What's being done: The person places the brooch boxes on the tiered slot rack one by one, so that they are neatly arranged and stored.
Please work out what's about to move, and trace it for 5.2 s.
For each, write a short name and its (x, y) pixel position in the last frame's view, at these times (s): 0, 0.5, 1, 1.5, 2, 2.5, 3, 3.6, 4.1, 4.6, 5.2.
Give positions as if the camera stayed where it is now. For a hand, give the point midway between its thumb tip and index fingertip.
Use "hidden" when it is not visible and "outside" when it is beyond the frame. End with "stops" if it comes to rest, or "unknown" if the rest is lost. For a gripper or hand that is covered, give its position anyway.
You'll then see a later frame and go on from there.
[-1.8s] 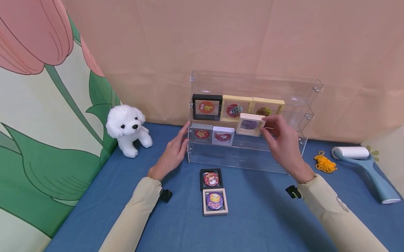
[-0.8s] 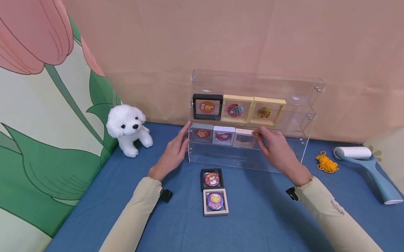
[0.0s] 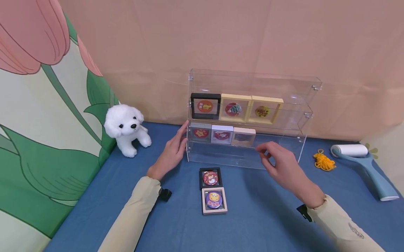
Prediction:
pale pink box with purple and yellow brooch: (214, 200) (214, 200) (214, 200) (214, 200) (214, 200) (214, 200) (215, 202) (215, 210) (222, 207) (246, 182) (268, 147)
right hand: (256, 154) (254, 183) (254, 200) (243, 203) (227, 201) (219, 200) (221, 201) (220, 204) (227, 202) (253, 181) (279, 147)

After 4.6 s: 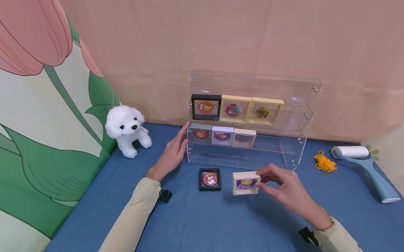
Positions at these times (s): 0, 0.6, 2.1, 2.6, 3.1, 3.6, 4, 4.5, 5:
pale pink box with purple and yellow brooch: (246, 183) (268, 148) (265, 141) stops
right hand: (253, 182) (279, 148) (272, 138) (274, 143) (257, 176) (243, 187) (229, 183) (217, 179) (215, 179)

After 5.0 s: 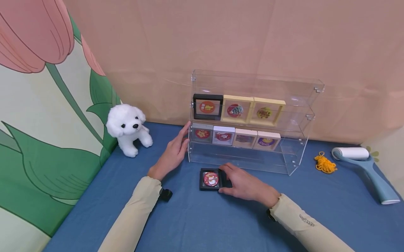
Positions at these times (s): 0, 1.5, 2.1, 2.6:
black box with red and white brooch: (211, 179) (212, 180) (208, 156) hidden
right hand: (215, 179) (218, 176) (216, 155) unknown

